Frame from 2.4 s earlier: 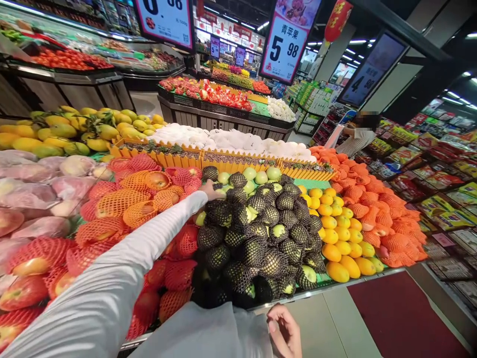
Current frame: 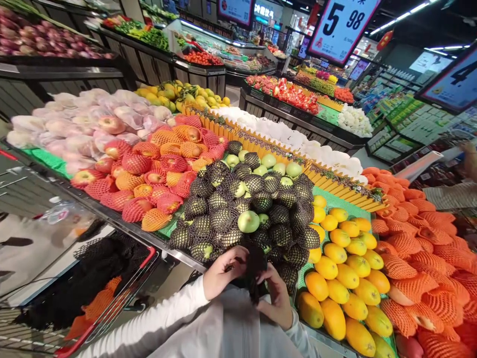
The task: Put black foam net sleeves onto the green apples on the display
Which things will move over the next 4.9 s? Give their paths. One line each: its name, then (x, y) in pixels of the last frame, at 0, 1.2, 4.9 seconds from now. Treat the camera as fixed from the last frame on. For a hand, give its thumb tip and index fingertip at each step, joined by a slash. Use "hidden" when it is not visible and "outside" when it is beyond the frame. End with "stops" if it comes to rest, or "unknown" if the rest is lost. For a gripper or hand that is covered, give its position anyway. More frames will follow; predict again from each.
green apple: (249, 222) (249, 222) (250, 298)
black foam net sleeve: (253, 265) (229, 254) (264, 296)
left hand: (246, 265)/(244, 266) (233, 248)/(228, 246) (247, 322)/(262, 271)
right hand: (260, 300)/(260, 280) (249, 272)/(247, 262) unknown

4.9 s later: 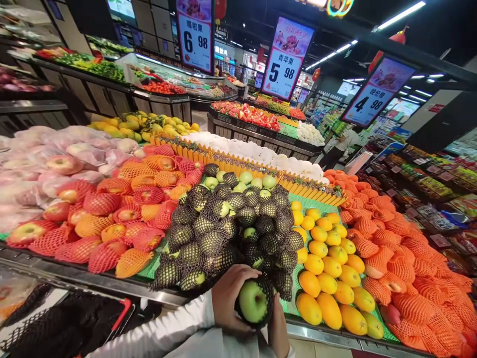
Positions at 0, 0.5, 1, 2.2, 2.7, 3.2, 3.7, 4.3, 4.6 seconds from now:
green apple: (253, 301) (188, 183) (206, 174) (201, 179) stops
black foam net sleeve: (265, 293) (196, 184) (208, 170) (202, 180) stops
green apple: hidden hidden hidden (225, 206) (212, 204) (200, 222) (182, 247) (191, 283) (213, 271)
black foam net sleeve: hidden hidden hidden hidden hidden (208, 254) (222, 266) (218, 279) (225, 268)
black foam net sleeve: hidden hidden hidden hidden (182, 218) (166, 239) (142, 270) (137, 303) (184, 309)
left hand: (254, 334)/(259, 279) (194, 186)/(184, 168) (209, 183)/(202, 169) (222, 216)/(225, 200) (211, 197)/(221, 203) unknown

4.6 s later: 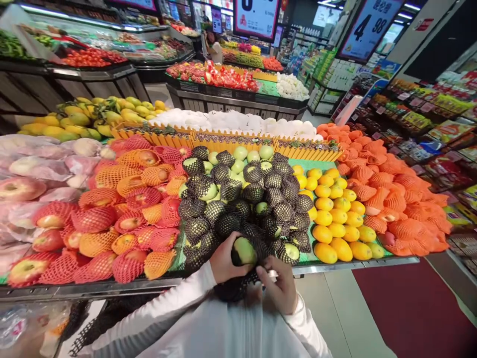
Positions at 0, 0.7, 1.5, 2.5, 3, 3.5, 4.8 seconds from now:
green apple: (244, 252) (259, 254) (249, 215) (242, 230) hidden hidden hidden
black foam net sleeve: (254, 246) (263, 249) (246, 209) (241, 224) hidden hidden hidden
black foam net sleeve: (230, 288) (215, 284) (196, 279) (188, 260) (220, 269) (277, 278) (267, 273)
right hand: (258, 268)/(264, 275) (270, 272)/(268, 258) (255, 220)/(244, 204) (228, 248)/(235, 231) (234, 258)/(232, 259) unknown

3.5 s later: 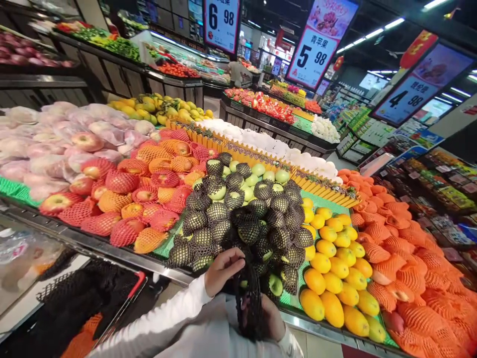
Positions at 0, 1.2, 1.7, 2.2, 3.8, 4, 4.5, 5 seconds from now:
black foam net sleeve: (250, 301) (242, 294) (220, 302) (218, 257) (226, 274) (237, 281) (241, 271) (218, 269)
green apple in black net: hidden hidden (221, 190) (216, 217) (264, 199) (276, 191) (272, 195) (272, 195)
left hand: (246, 259)/(243, 264) (219, 197)/(221, 198) (221, 199)/(220, 183) (209, 228)/(219, 199) (270, 205)/(264, 194) (281, 198)/(275, 184) (271, 193)/(273, 181) (211, 191)/(209, 181)

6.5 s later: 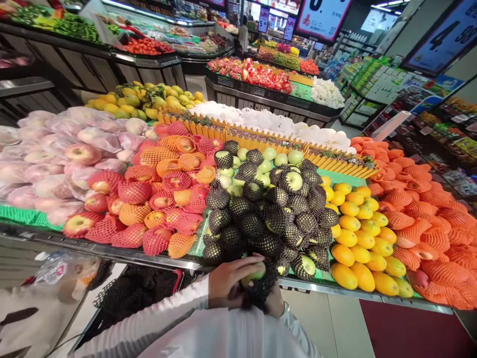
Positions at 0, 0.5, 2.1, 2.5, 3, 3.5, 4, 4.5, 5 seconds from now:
green apple: (224, 159) (224, 159) (224, 159) (224, 159) (224, 159) (224, 159) (239, 147) (239, 150) (220, 158)
black foam net sleeve: (224, 160) (224, 160) (224, 160) (224, 160) (224, 160) (224, 160) (241, 148) (240, 150) (221, 159)
black foam net sleeve: (259, 284) (298, 286) (326, 278) (321, 255) (306, 254) (308, 267) (300, 266) (300, 266) hidden
green apple: (253, 272) (291, 279) (322, 281) (324, 255) (308, 252) (308, 267) (300, 266) (300, 266) hidden
left hand: (248, 296)/(266, 268) (301, 305)/(299, 262) (339, 309)/(323, 257) (309, 278)/(304, 251) (228, 209)/(226, 197) (213, 207)/(223, 189) (238, 159)/(239, 141) (238, 162)/(238, 138) (222, 226)/(222, 208)

